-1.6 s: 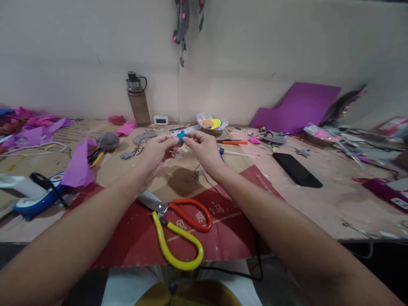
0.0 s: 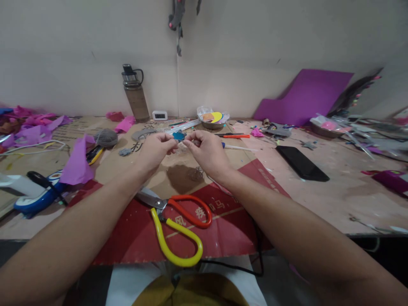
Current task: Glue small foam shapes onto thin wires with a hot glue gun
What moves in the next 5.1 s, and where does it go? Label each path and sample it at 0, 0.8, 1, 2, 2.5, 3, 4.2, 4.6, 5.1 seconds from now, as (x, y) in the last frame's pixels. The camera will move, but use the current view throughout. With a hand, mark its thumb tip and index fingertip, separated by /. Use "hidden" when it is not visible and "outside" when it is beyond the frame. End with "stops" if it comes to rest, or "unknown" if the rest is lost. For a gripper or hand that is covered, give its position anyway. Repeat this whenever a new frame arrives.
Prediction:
small blue foam star: (179, 136) (182, 135) (186, 135) (163, 124) (151, 115) (151, 118) (162, 124) stops
thin gray wire: (201, 171) (205, 170) (205, 170) (163, 156) (179, 177) (179, 177) (175, 173) stops
blue hot glue gun: (223, 145) (223, 145) (223, 145) (223, 145) (223, 145) (212, 137) (194, 125) stops
left hand: (177, 143)/(175, 147) (185, 141)/(182, 145) (187, 144)/(186, 145) (167, 129)/(166, 132) (155, 122)/(154, 123) (157, 123)/(156, 127) (166, 128)/(165, 132) stops
right hand: (185, 141)/(186, 144) (185, 139)/(188, 140) (188, 137)/(192, 142) (163, 169)/(167, 179) (217, 133)/(219, 143) (214, 145)/(213, 146) (197, 145)/(193, 134) (198, 144)/(194, 132) (198, 146)/(194, 130)

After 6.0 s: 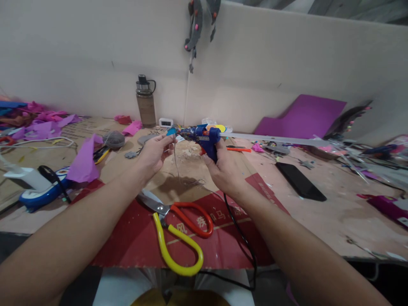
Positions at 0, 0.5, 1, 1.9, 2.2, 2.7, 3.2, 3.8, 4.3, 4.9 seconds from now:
small blue foam star: (171, 132) (172, 132) (170, 132) (177, 135) (177, 135) (179, 136) (180, 137) (189, 140) (184, 150) (181, 157)
thin gray wire: (180, 179) (180, 179) (181, 180) (188, 182) (193, 184) (197, 181) (197, 181) (203, 180) (202, 181) (199, 184)
blue hot glue gun: (205, 136) (206, 136) (210, 135) (218, 155) (220, 160) stops
left hand: (176, 137)/(174, 140) (176, 137)/(174, 140) (174, 137)/(171, 139) (177, 140)/(177, 141) (177, 139)/(176, 143) (181, 141)/(179, 144) (183, 142)/(181, 145) (188, 145)/(188, 148) (184, 154)/(182, 153) (182, 162)/(186, 159)
right hand: (205, 154)/(202, 139) (205, 154)/(202, 141) (208, 153)/(207, 139) (184, 143)/(195, 137) (182, 140)/(185, 141) (186, 140)/(186, 146) (187, 140)/(186, 144) (194, 140)/(195, 146) (189, 152)/(187, 153) (189, 157)/(186, 160)

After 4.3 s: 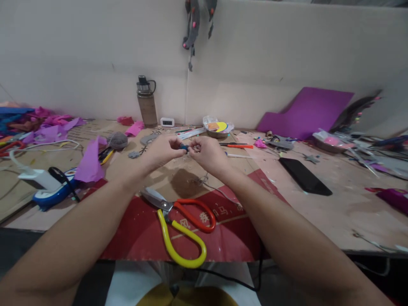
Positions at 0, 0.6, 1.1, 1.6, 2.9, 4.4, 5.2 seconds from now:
small blue foam star: (185, 148) (182, 156) (185, 153) (186, 146) (168, 130) (170, 141) (174, 143)
thin gray wire: (204, 178) (201, 181) (198, 181) (202, 177) (167, 150) (188, 182) (189, 182)
blue hot glue gun: (222, 158) (222, 158) (222, 158) (222, 158) (222, 158) (204, 140) (199, 144)
left hand: (185, 152)/(183, 152) (183, 160)/(187, 157) (182, 155)/(186, 158) (187, 145)/(184, 148) (167, 129)/(165, 130) (172, 139)/(168, 143) (174, 143)/(172, 146)
right hand: (190, 150)/(188, 151) (190, 155)/(188, 158) (191, 153)/(190, 157) (193, 145)/(191, 140) (171, 161)/(168, 166) (199, 150)/(200, 148) (197, 157)/(197, 150)

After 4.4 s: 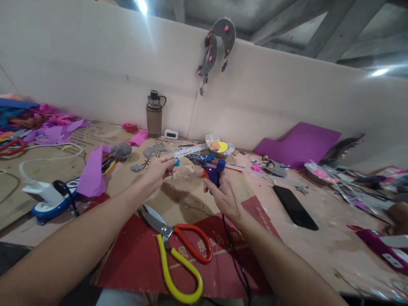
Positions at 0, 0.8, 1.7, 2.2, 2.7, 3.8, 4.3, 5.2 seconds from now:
small blue foam star: (177, 162) (181, 164) (181, 165) (181, 165) (179, 162) (186, 167) stops
thin gray wire: (191, 206) (192, 206) (192, 206) (193, 205) (191, 206) (192, 199) (185, 196) (194, 205)
blue hot glue gun: (210, 165) (205, 169) (204, 170) (204, 170) (214, 165) (226, 179) stops
left hand: (180, 161)/(175, 163) (181, 164)/(179, 166) (181, 164)/(179, 167) (182, 164)/(180, 167) (180, 162)/(177, 165) (184, 167)/(185, 166) (192, 168)/(190, 167) (191, 167)/(186, 167)
right hand: (206, 177)/(206, 174) (203, 182)/(202, 175) (202, 182)/(201, 173) (202, 182)/(200, 172) (209, 176)/(209, 173) (185, 174)/(193, 169) (189, 171)/(191, 174) (193, 170)/(193, 173)

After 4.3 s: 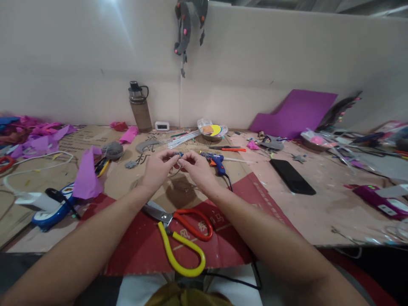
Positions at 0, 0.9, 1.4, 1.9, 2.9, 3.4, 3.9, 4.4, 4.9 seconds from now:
small blue foam star: (180, 156) (178, 158) (180, 158) (180, 159) (180, 161) (181, 160) (184, 160) (182, 161) (171, 152)
thin gray wire: (179, 184) (188, 191) (190, 192) (190, 192) (191, 193) (191, 192) (194, 191) (192, 192) (191, 189)
left hand: (181, 156)/(180, 156) (180, 155)/(176, 156) (181, 156)/(177, 157) (182, 157)/(178, 158) (182, 155)/(179, 160) (183, 156)/(178, 159) (183, 154)/(183, 160) (184, 156)/(182, 160) (173, 149)/(171, 152)
right hand: (179, 159)/(182, 162) (183, 157)/(183, 160) (183, 155)/(184, 162) (182, 156)/(183, 167) (183, 157)/(184, 166) (184, 157)/(187, 162) (189, 156)/(189, 160) (186, 159)/(185, 159) (184, 167)/(183, 175)

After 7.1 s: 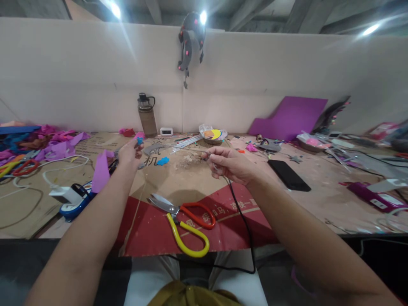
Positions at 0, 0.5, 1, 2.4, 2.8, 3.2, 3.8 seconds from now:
small blue foam star: (140, 140) (130, 139) (173, 147) (179, 152) stops
thin gray wire: (180, 150) (180, 158) (180, 201) (195, 208) stops
blue hot glue gun: (219, 159) (219, 159) hidden (204, 153) stops
left hand: (139, 140)/(137, 142) (131, 140)/(129, 140) (171, 144)/(169, 147) (178, 150)/(177, 152) stops
right hand: (209, 157)/(204, 157) (229, 164)/(220, 176) unknown

